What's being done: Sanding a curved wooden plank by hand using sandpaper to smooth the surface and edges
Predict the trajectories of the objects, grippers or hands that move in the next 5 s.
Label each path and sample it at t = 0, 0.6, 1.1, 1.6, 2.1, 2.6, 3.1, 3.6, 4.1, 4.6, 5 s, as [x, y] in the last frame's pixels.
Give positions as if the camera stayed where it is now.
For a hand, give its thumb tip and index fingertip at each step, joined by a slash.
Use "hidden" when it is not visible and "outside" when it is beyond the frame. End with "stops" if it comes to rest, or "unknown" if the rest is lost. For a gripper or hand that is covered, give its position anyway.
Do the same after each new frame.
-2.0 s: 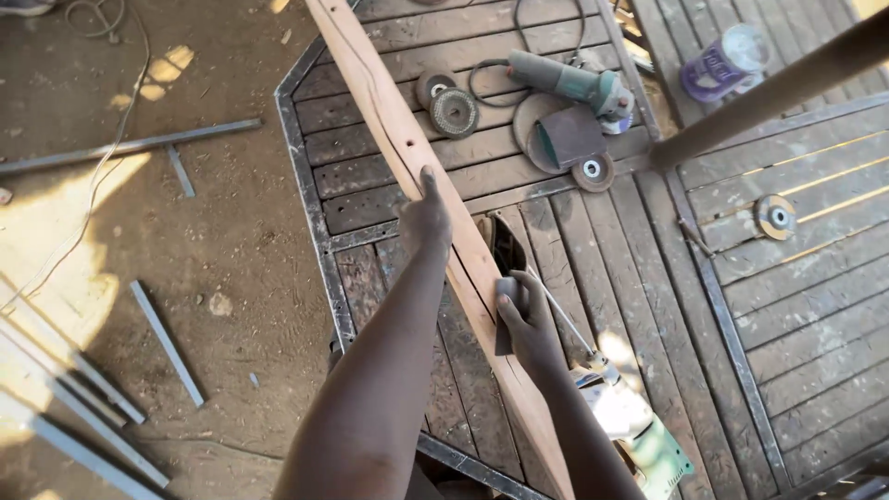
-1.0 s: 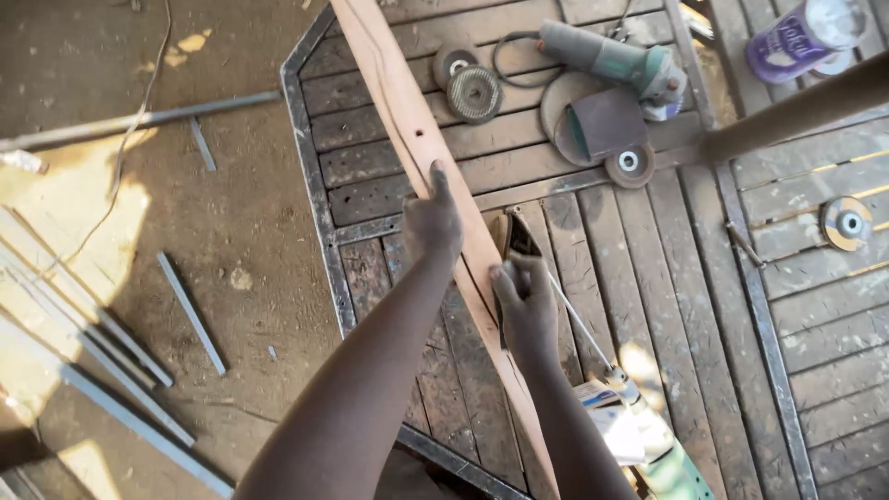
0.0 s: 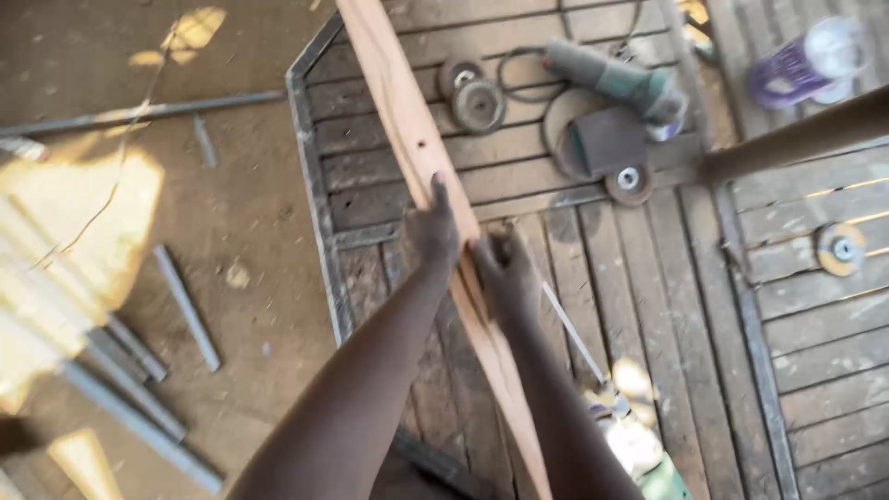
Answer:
long curved wooden plank: [506, 381] [510, 390] [508, 398] [507, 380] [502, 379] [499, 391] [504, 383] [502, 381] [507, 359] [508, 363] [509, 367]
folded dark sandpaper piece: [485, 275] [497, 301] [496, 322] [499, 296] [489, 288] [491, 324] [497, 299] [501, 346] [496, 334] stops
right hand: [477, 241]/[490, 235] [484, 265]/[495, 259] [484, 278]/[495, 271] [478, 258]/[494, 250] [479, 265]/[492, 258] [484, 284]/[499, 274] [478, 265]/[499, 252] [474, 341]/[508, 324] [463, 335]/[506, 306] [478, 331]/[514, 309] [482, 335]/[515, 315]

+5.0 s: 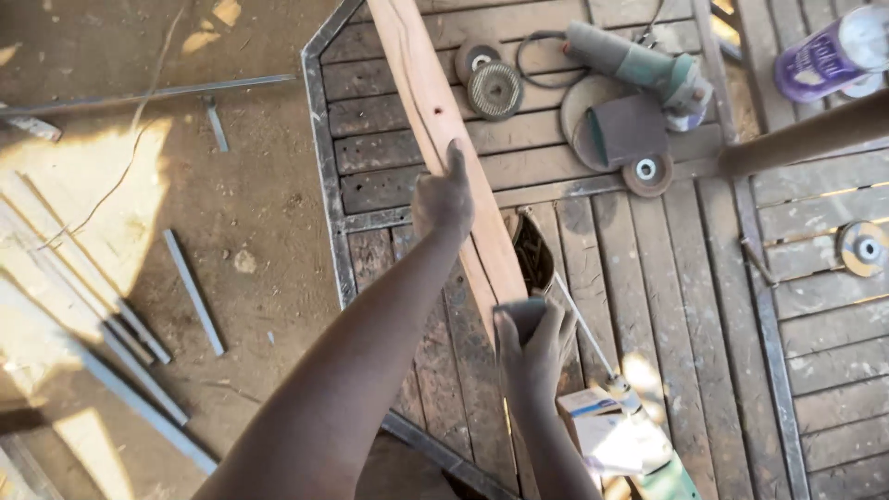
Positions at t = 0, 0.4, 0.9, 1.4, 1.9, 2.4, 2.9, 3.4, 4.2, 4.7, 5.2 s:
long curved wooden plank: [525, 353] [516, 350] [520, 336] [521, 349] [521, 347] [517, 338] [518, 337] [520, 336] [563, 413] [553, 405] [561, 397]
folded dark sandpaper piece: [521, 319] [506, 291] [500, 268] [500, 269] [510, 303] [522, 318] [526, 355] [531, 361] [568, 389] [521, 229] [538, 263]
left hand: [454, 140]/[455, 190] [456, 139]/[445, 184] [460, 135]/[446, 178] [463, 137]/[449, 177] [458, 133]/[446, 173] [458, 133]/[456, 181] [454, 135]/[458, 191] [458, 132]/[453, 180] [488, 223]/[460, 237] [493, 207]/[471, 228] [484, 135]/[458, 175]
right hand: [500, 317]/[535, 300] [480, 285]/[523, 269] [474, 277]/[520, 242] [473, 271]/[523, 231] [483, 292]/[532, 258] [502, 314]/[544, 286] [506, 351]/[543, 319] [514, 354]/[553, 326] [563, 377]/[572, 356] [505, 225]/[521, 227] [530, 249]/[542, 258]

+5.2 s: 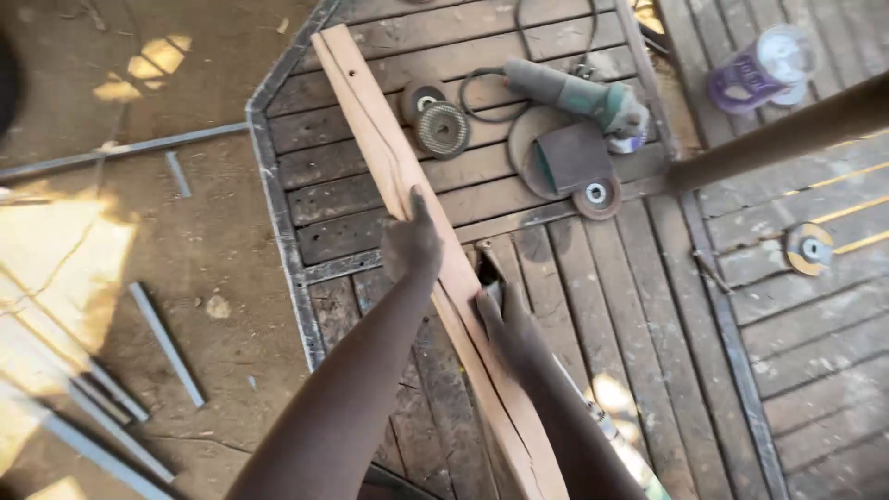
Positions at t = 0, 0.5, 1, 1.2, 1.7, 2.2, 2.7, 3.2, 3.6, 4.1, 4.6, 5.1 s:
long curved wooden plank: [525, 437] [523, 441] [517, 438] [518, 445] [527, 445] [519, 440] [511, 435] [503, 424] [505, 424] [440, 306] [381, 205] [373, 198]
folded dark sandpaper piece: [490, 306] [479, 268] [488, 309] [490, 304] [491, 290] [455, 243] [477, 299] [492, 370] [475, 320] [423, 223] [357, 81] [361, 77]
left hand: [424, 189]/[407, 224] [416, 185]/[409, 227] [411, 184]/[403, 224] [411, 186]/[406, 226] [417, 190]/[411, 230] [407, 188]/[403, 226] [406, 198]/[400, 232] [395, 193]/[399, 214] [396, 201]/[390, 209] [356, 134]/[345, 129] [322, 80]/[321, 74] [328, 85]/[317, 73]
right hand: [480, 294]/[495, 298] [467, 253]/[483, 265] [473, 289]/[499, 301] [471, 281]/[500, 290] [471, 280]/[501, 277] [439, 235]/[462, 236] [459, 288]/[482, 288] [476, 360]/[501, 349] [457, 319]/[484, 312] [407, 219]/[434, 221] [335, 75]/[371, 79] [337, 61]/[374, 68]

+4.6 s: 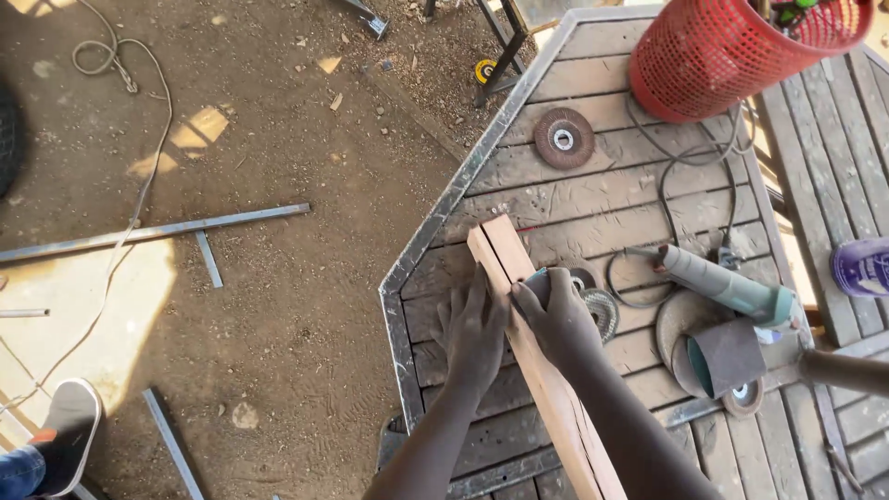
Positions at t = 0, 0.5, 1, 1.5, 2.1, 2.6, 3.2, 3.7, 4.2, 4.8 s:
long curved wooden plank: [603, 489] outside outside outside outside outside outside outside outside outside
folded dark sandpaper piece: [533, 292] [540, 290] [555, 300] [550, 292] [548, 290] [516, 225] [505, 230] [635, 481] outside outside
left hand: [501, 296]/[480, 268] [531, 327]/[482, 274] [536, 337]/[487, 276] [537, 332]/[486, 273] [539, 328]/[488, 272] [533, 330]/[484, 271] [511, 317]/[490, 271] [537, 330]/[491, 292] outside outside
right hand: [514, 289]/[543, 284] [518, 275]/[548, 272] [531, 285]/[559, 283] [527, 281]/[556, 275] [527, 273]/[558, 272] [494, 217]/[521, 218] [491, 229]/[517, 222] [616, 480]/[645, 458] outside outside

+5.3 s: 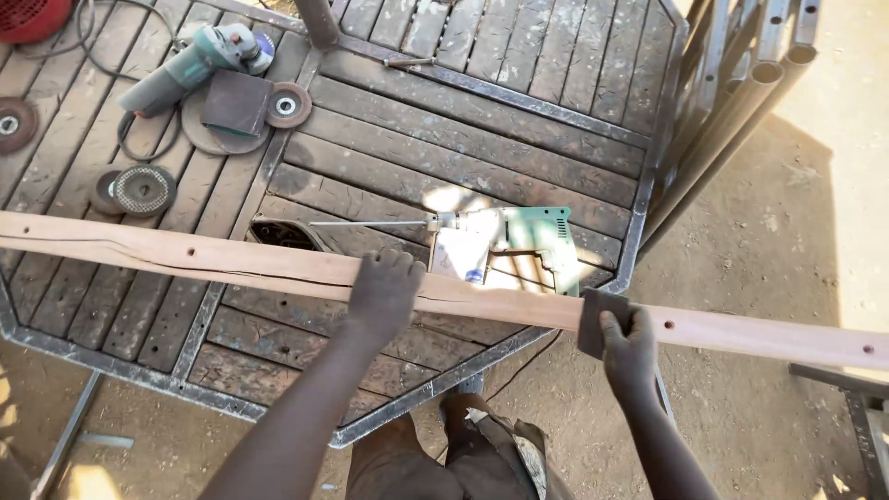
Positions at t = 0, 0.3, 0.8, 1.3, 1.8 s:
long curved wooden plank: [431, 293] [412, 298] [332, 323] [341, 325] [332, 330]
folded dark sandpaper piece: [600, 322] [547, 341] [530, 330] [575, 360] [385, 336]
left hand: [415, 309]/[415, 273] [404, 316]/[414, 281] [298, 341]/[306, 301] [284, 360]/[282, 292] [286, 353]/[268, 295]
right hand: [603, 317]/[610, 316] [556, 334]/[557, 327] [529, 343]/[528, 323] [562, 370]/[562, 350] [382, 349]/[370, 326]

